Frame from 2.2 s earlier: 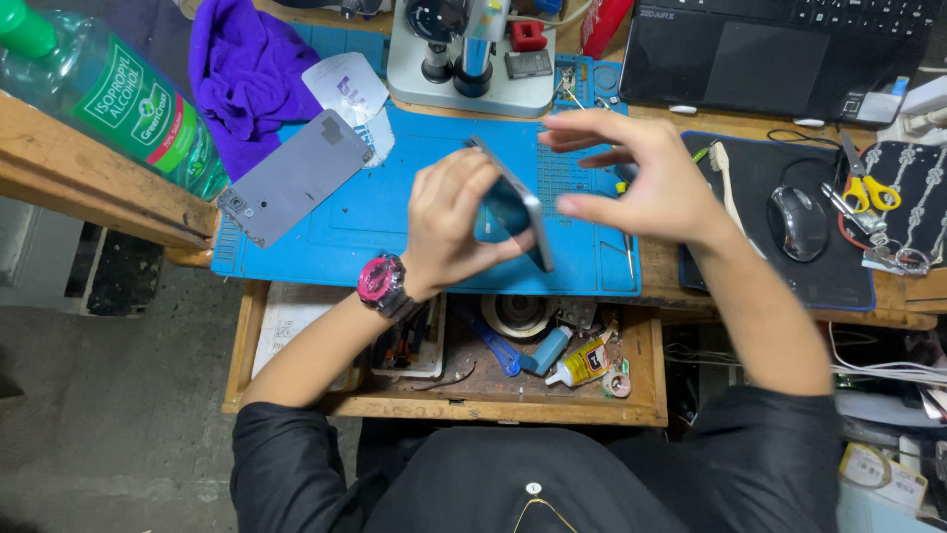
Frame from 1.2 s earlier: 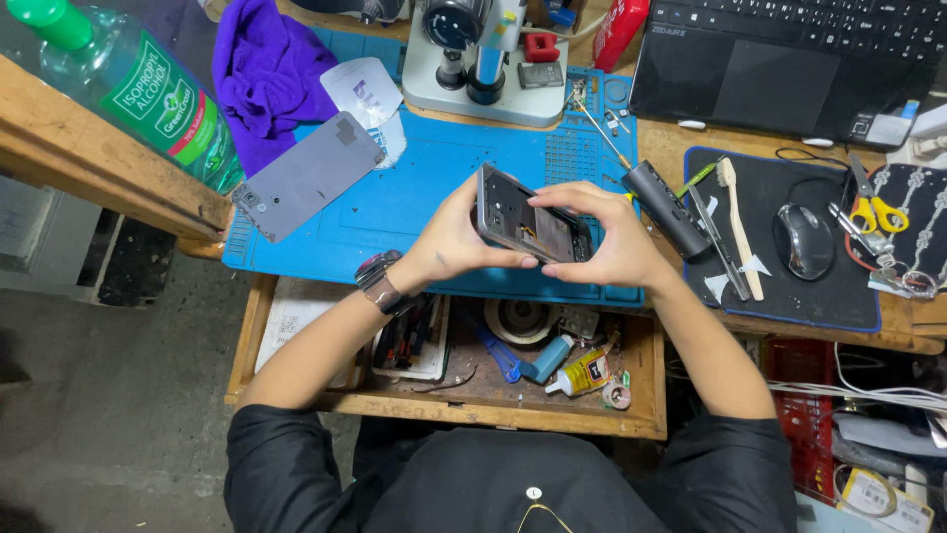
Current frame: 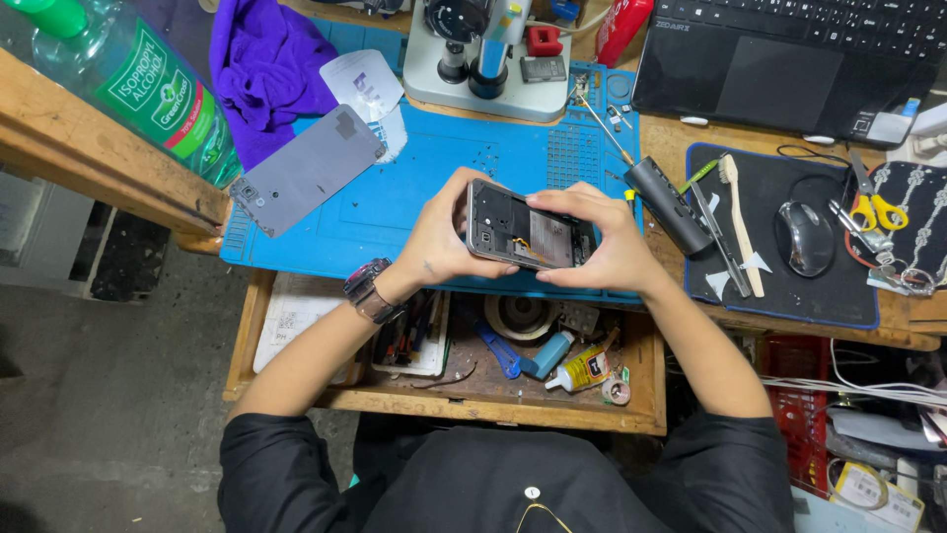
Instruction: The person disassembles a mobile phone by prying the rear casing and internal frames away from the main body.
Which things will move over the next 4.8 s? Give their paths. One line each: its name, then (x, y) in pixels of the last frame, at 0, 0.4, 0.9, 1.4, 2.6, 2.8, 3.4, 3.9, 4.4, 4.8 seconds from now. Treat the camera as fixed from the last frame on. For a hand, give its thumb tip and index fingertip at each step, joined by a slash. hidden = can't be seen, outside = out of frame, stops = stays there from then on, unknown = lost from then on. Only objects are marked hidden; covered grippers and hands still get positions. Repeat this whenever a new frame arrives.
opened smartphone: (528, 231) (506, 207) (526, 205) (549, 200) (542, 181) (543, 182) (539, 203) (521, 245) (510, 243) (527, 249)
left hand: (512, 271)/(496, 193) (525, 255)/(493, 178) (544, 238)/(510, 166) (566, 242)/(553, 187) (566, 240)/(552, 191) (563, 237)/(554, 190) (544, 248)/(513, 167) (504, 292)/(516, 192) (501, 287)/(493, 188) (493, 290)/(470, 204)
right hand: (542, 276)/(533, 202) (523, 273)/(506, 233) (550, 252)/(546, 217) (588, 261)/(569, 202) (568, 228)/(575, 214) (569, 226)/(576, 212) (536, 251)/(546, 197) (520, 292)/(526, 202) (521, 286)/(517, 202) (567, 217)/(573, 173)

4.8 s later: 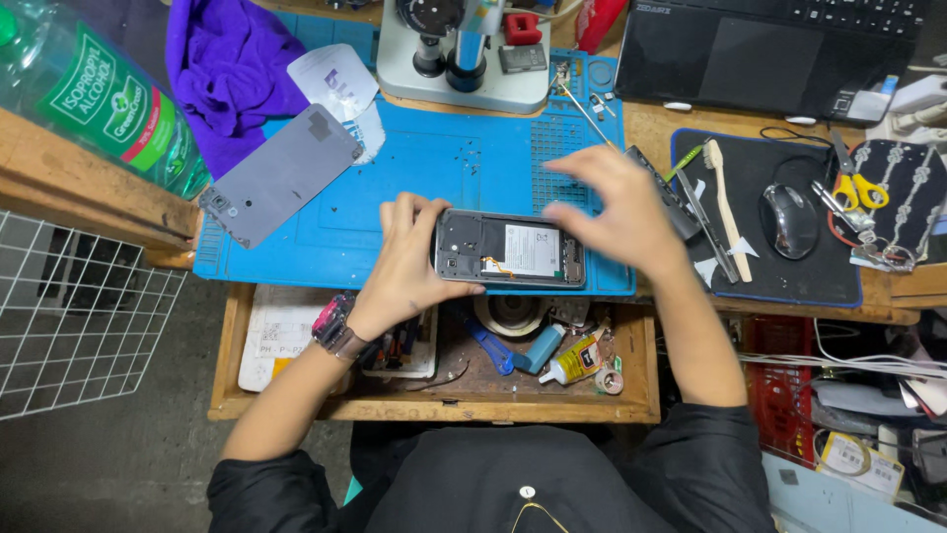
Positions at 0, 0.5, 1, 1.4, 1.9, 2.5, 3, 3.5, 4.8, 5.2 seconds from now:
opened smartphone: (509, 249) (512, 249) (489, 254) (491, 253) (492, 253) (489, 255) (484, 256) (492, 263) stops
yellow-capped precision screwdriver: (615, 209) (619, 198) (473, 197) (464, 200) (464, 201) (457, 210) (450, 220) stops
left hand: (477, 293)/(447, 206) (476, 296)/(449, 210) (462, 299)/(450, 214) (461, 297)/(449, 209) (463, 296)/(449, 211) (464, 296)/(452, 209) (462, 280)/(451, 208) (455, 231)/(466, 197) stops
right hand: (548, 216)/(552, 169) (618, 212)/(632, 207) (475, 206)/(484, 156) (469, 210)/(475, 165) (467, 211)/(471, 167) (464, 220)/(455, 189) (462, 226)/(452, 201) (470, 217)/(463, 191) (467, 216)/(462, 188) (464, 220)/(454, 194)

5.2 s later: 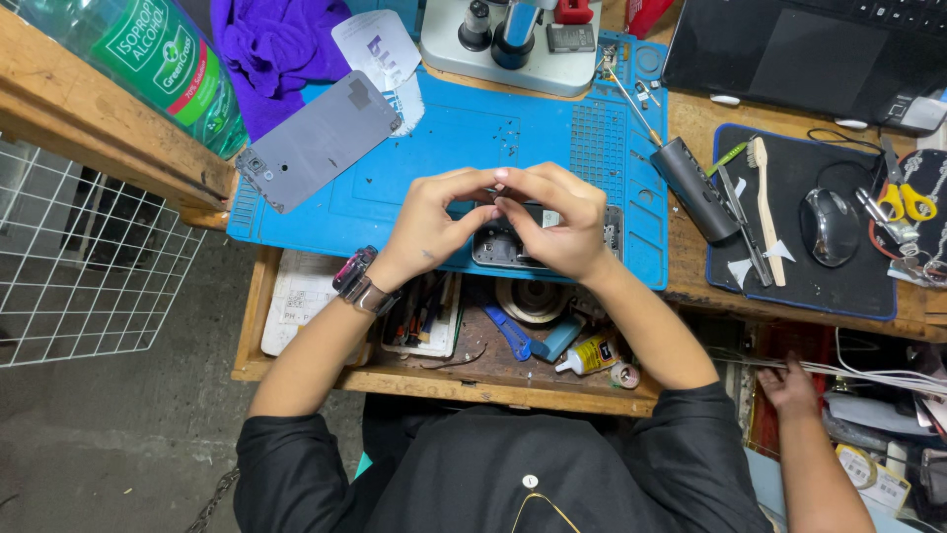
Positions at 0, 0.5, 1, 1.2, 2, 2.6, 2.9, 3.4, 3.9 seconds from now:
yellow-capped precision screwdriver: (494, 194) (488, 190) (494, 186) (492, 186) (499, 183) (495, 172) (492, 170) (490, 181) (497, 175)
left hand: (495, 211)/(506, 171) (492, 204)/(492, 171) (491, 203)/(486, 151) (499, 198)/(486, 151) (485, 191)/(485, 136) (494, 204)/(493, 153) (495, 209)/(486, 164) (476, 218)/(472, 207) (478, 211)/(477, 192)
right hand: (503, 199)/(498, 170) (486, 198)/(489, 163) (492, 197)/(492, 165) (487, 194)/(485, 165) (494, 194)/(494, 157) (494, 190)/(493, 144) (491, 187)/(487, 139) (490, 192)/(483, 146) (490, 186)/(489, 148)

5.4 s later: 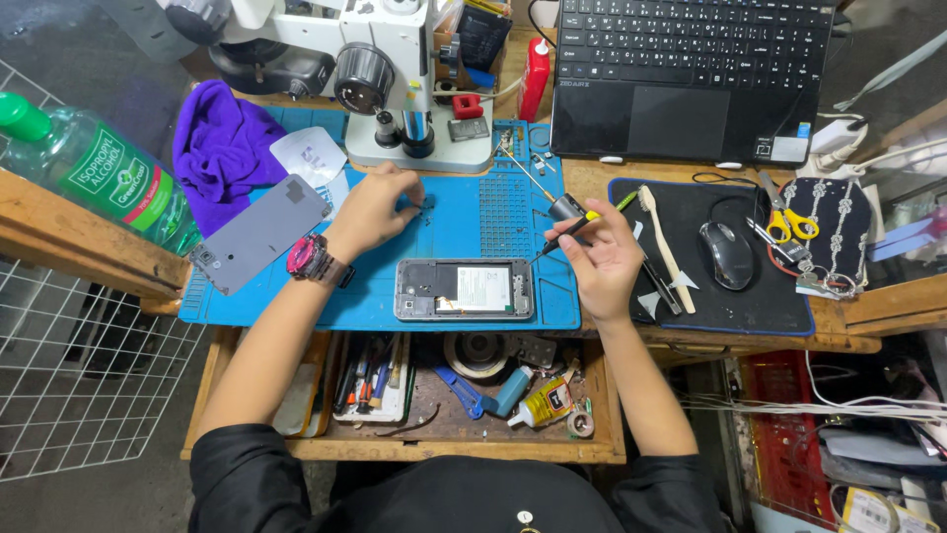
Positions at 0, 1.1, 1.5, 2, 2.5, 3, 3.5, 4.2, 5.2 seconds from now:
yellow-capped precision screwdriver: (564, 235) (555, 262) (541, 272) (546, 277) (565, 279) (558, 264) (571, 267) stops
dark cordless soldering iron: (570, 212) (570, 212) (570, 212) (570, 212) (570, 212) (570, 212) (570, 212) (570, 212) (742, 210)
left hand: (412, 212)/(415, 198) (423, 322)/(438, 249) (425, 319)/(435, 274) (422, 321)/(433, 250) (424, 324)/(427, 252) (417, 321)/(423, 246) (411, 317)/(414, 240) (416, 312)/(416, 238) (418, 308)/(416, 242)
right hand: (563, 239)/(585, 199) (521, 294)/(527, 233) (517, 320)/(516, 256) (514, 316)/(511, 254) (532, 298)/(533, 251) (539, 277)/(537, 250) (554, 279)/(557, 245) (646, 243)/(651, 230) (737, 258)/(725, 238)

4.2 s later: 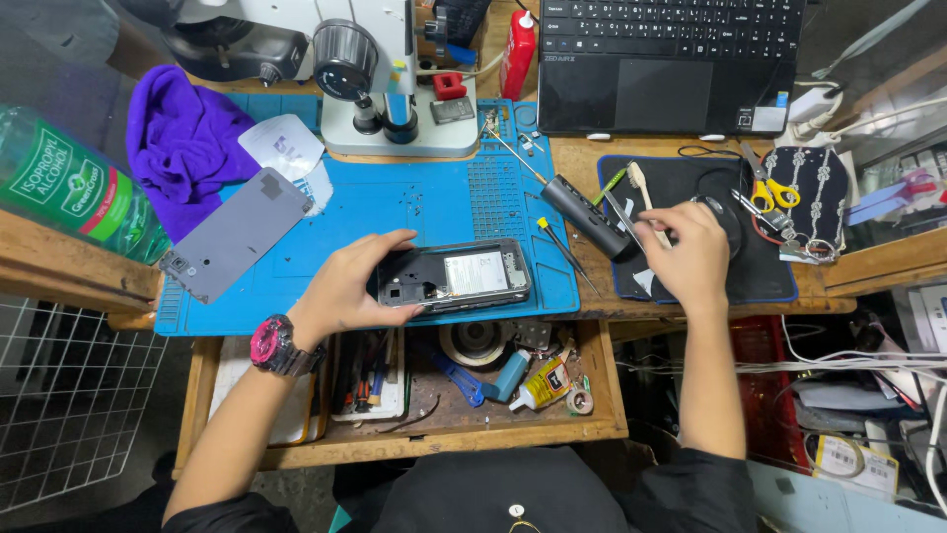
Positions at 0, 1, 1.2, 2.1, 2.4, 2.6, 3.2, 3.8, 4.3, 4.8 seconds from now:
dark cordless soldering iron: (582, 213) (737, 191) (802, 195) (721, 147) (703, 148) stops
left hand: (416, 310)/(412, 233) (418, 305)/(412, 236) (419, 307)/(413, 237) (418, 309)/(411, 242) (409, 309)/(400, 243) (409, 307)/(400, 241) (399, 309)/(391, 243) stops
right hand: (643, 227)/(647, 214) (733, 239)/(720, 219) (735, 202)/(780, 172) (676, 175)/(701, 160) (720, 234)/(729, 234) (514, 381)/(499, 368) (398, 371)/(371, 362) (400, 360)/(377, 350) (402, 354)/(386, 346) (417, 371)/(386, 357)

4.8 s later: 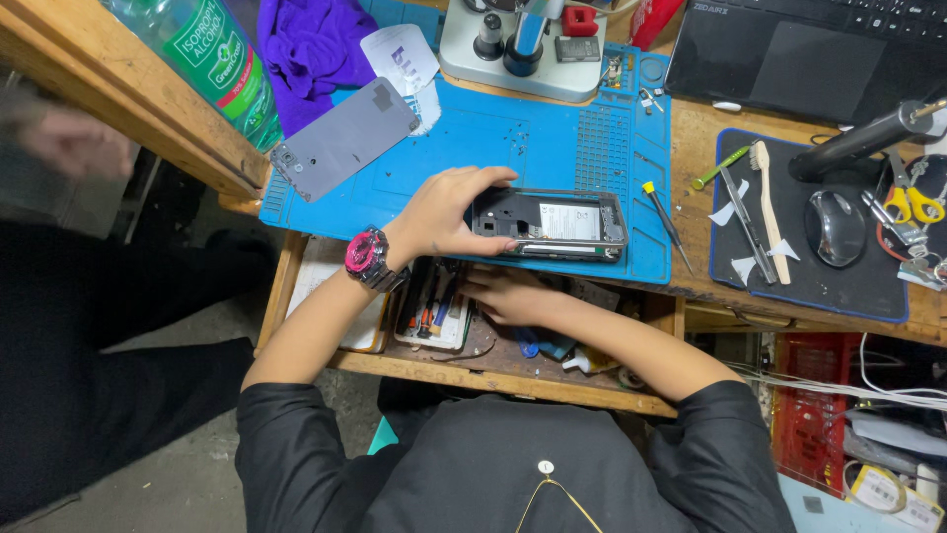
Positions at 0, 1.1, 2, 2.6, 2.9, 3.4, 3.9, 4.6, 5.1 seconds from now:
opened smartphone: (547, 225) (552, 220) (557, 221) (559, 222) (561, 223) (561, 221) (560, 222) (568, 224) (573, 222)
left hand: (509, 246)/(512, 177) (513, 245)/(516, 177) (515, 244)/(519, 175) (517, 243)/(521, 175) (518, 243)/(522, 176) (517, 241)/(523, 175) (516, 243)/(522, 176) (525, 247)/(530, 178) (528, 243)/(538, 175)
right hand: (484, 309)/(459, 290) (623, 309)/(610, 288) (502, 335)/(464, 312) (465, 316)/(447, 291) (465, 312)/(445, 289) (443, 302)/(425, 277) (446, 325)/(431, 306) (779, 278)/(775, 262) (744, 282)/(743, 274)

